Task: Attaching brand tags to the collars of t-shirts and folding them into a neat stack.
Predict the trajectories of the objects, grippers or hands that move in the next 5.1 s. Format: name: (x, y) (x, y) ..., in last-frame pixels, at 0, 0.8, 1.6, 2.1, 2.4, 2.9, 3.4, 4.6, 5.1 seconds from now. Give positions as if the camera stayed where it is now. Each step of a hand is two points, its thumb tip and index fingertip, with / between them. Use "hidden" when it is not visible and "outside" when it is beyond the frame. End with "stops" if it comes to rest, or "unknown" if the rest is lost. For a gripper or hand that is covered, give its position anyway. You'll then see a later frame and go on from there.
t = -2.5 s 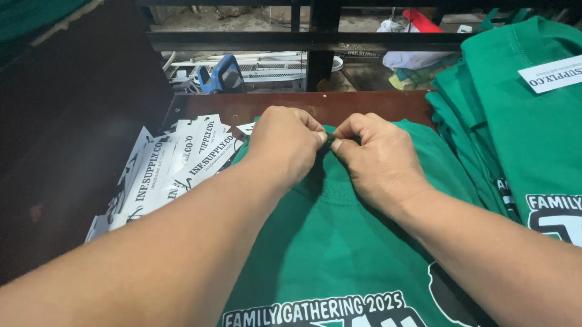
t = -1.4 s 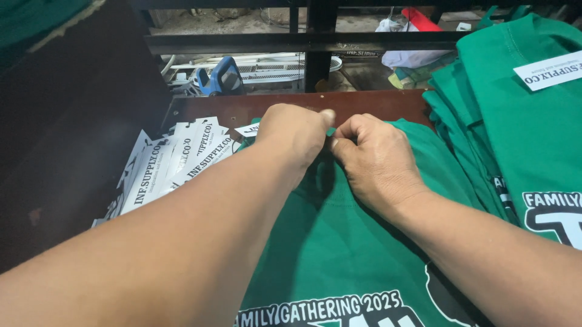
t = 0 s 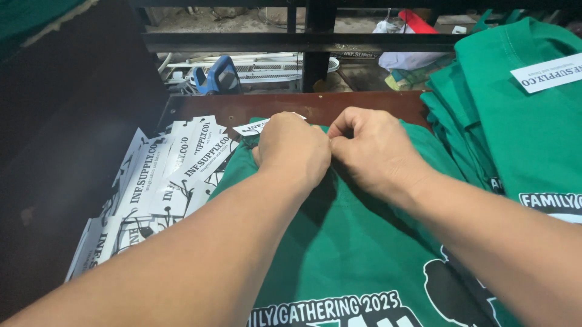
white brand tag with black string: (259, 125) (258, 126) (256, 126) (250, 129) (252, 127) (254, 128) (239, 130) hidden (262, 116)
left hand: (305, 133)/(307, 144) (307, 131)/(305, 143) (310, 134)/(302, 144) (297, 138)/(291, 149) (296, 147)/(293, 158) (306, 144)/(297, 152) (295, 112)/(305, 125) (309, 134)/(311, 137) (310, 137)/(310, 139)
right hand: (332, 141)/(331, 144) (332, 140)/(342, 139) (339, 136)/(336, 142) (341, 131)/(336, 122) (331, 142)/(325, 144) (330, 138)/(323, 144) (338, 140)/(325, 145) (339, 146)/(339, 149) (341, 137)/(338, 147)

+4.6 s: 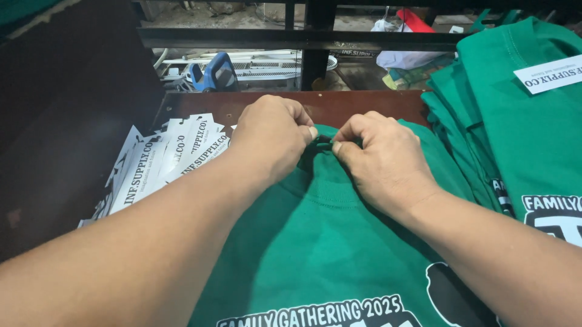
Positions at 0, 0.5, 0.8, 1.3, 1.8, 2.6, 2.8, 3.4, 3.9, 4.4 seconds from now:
white brand tag with black string: hidden (261, 115) (261, 115) (247, 129) (249, 128) (253, 126) (265, 121) stops
left hand: (309, 133)/(311, 136) (309, 136)/(309, 138) (309, 133)/(309, 139) (304, 138)/(311, 145) (301, 144)/(301, 152) (306, 134)/(313, 147) (302, 135)/(315, 145) (311, 134)/(315, 144) (322, 130)/(309, 142) (314, 135)/(307, 147)
right hand: (339, 146)/(339, 150) (341, 137)/(339, 148) (340, 138)/(338, 147) (338, 136)/(338, 147) (341, 138)/(337, 149) (336, 138)/(337, 151) (337, 139)/(336, 150) (337, 143)/(327, 139) (333, 147)/(327, 144) (333, 144)/(331, 144)

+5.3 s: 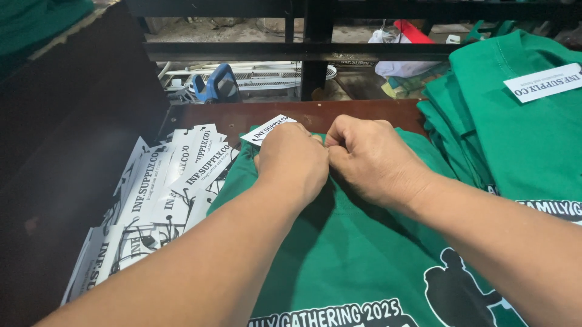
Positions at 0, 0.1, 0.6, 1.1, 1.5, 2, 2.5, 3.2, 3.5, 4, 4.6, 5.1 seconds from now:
left hand: (308, 138)/(307, 153) (304, 140)/(306, 154) (302, 139)/(306, 151) (303, 140)/(308, 154) (306, 140)/(308, 155) (302, 139)/(306, 153) (306, 133)/(319, 143) (308, 142)/(309, 156) (309, 145)/(310, 159) (309, 134)/(316, 149) stops
right hand: (331, 152)/(335, 157) (334, 151)/(336, 156) (340, 152)/(344, 125) (335, 158)/(338, 121) (337, 153)/(336, 123) (339, 149)/(336, 130) (341, 149)/(341, 136) (339, 152)/(334, 139) (340, 154)/(337, 142) (332, 149)/(339, 133) (342, 146)/(348, 126) (335, 154)/(339, 130)

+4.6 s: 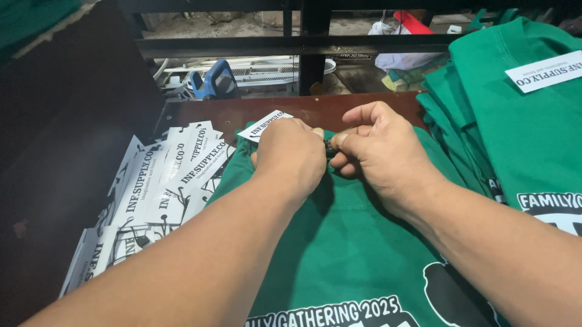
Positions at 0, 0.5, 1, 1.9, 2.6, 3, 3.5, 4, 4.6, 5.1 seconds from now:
green printed t-shirt: (336, 269) (334, 268) (334, 268) (334, 269) (333, 267) (338, 262) (338, 260) (343, 256) (332, 268) (347, 283)
white brand tag with black string: (265, 125) (264, 125) (264, 125) (265, 126) (268, 122) (270, 120) hidden hidden (277, 164) (277, 164)
left hand: (305, 132)/(308, 148) (310, 135)/(310, 147) (312, 131)/(314, 143) (309, 138)/(317, 146) (290, 119)/(305, 127) (316, 161)/(311, 150) (305, 122)/(310, 122) (320, 122)/(325, 120) (435, 254)/(448, 167) (409, 238)/(401, 247)
right hand: (339, 141)/(346, 121) (333, 150)/(337, 125) (333, 147)/(333, 130) (332, 149)/(332, 135) (379, 137)/(378, 128) (430, 161)/(415, 170) (425, 182)/(423, 183) (440, 173)/(444, 189) (476, 193)/(474, 211) outside/(429, 260)

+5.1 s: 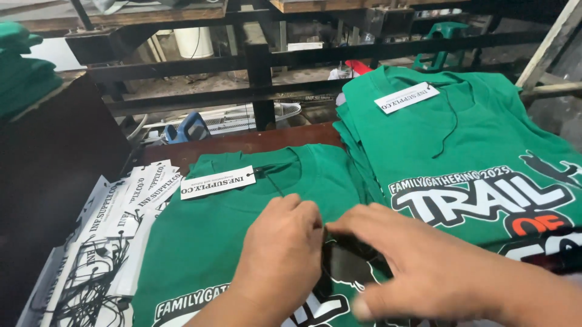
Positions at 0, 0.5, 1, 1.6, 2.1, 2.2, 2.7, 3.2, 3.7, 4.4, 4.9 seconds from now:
green printed t-shirt: (264, 263) (265, 257) (270, 257) (264, 266) (269, 266) (268, 263) (271, 264) (255, 269) (250, 268) (242, 269) (257, 261)
left hand: (315, 226)/(310, 234) (337, 249)/(313, 222) (306, 197)/(283, 167) (359, 262)/(338, 225) (396, 277)/(372, 247) (441, 317)/(386, 244) (398, 268)/(388, 258) (260, 209)/(280, 202) (239, 208)/(257, 202) (241, 204)/(267, 195) (277, 208)/(290, 203)
right hand: (361, 308)/(325, 238) (341, 220)/(325, 204) (329, 192)/(338, 161) (332, 185)/(342, 162) (337, 183)/(339, 167) (335, 183)/(338, 166) (328, 187)/(338, 163) (347, 139)/(344, 137) (349, 147)/(349, 148) (319, 102)/(293, 139) (314, 164)/(337, 136)

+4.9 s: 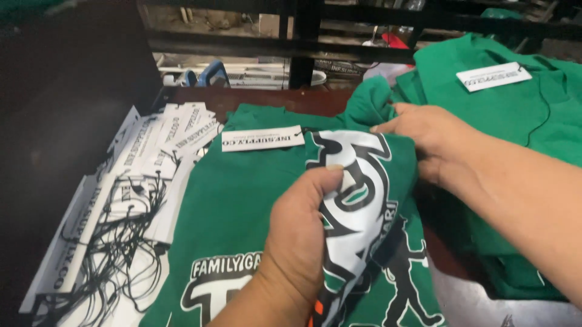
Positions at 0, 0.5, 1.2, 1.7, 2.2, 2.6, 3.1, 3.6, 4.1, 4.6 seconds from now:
green printed t-shirt: (296, 227) (334, 205) (476, 153) (527, 150) (533, 150) (529, 164) (532, 164) (545, 166) (538, 162) (541, 160)
white brand tag with black string: (263, 138) (278, 134) (446, 71) (496, 59) (520, 54) (526, 64) (541, 64) (540, 63) (546, 60) (546, 60)
left hand: (344, 173)/(358, 171) (417, 129)/(425, 156) outside outside outside outside outside (463, 74)/(405, 67) (441, 52)/(402, 36) (574, 191)/(504, 107)
right hand: (370, 134)/(396, 108) (404, 80)/(406, 47) (556, 69)/(545, 60) (579, 70)/(571, 50) outside outside outside (578, 109)/outside outside (571, 172)/outside

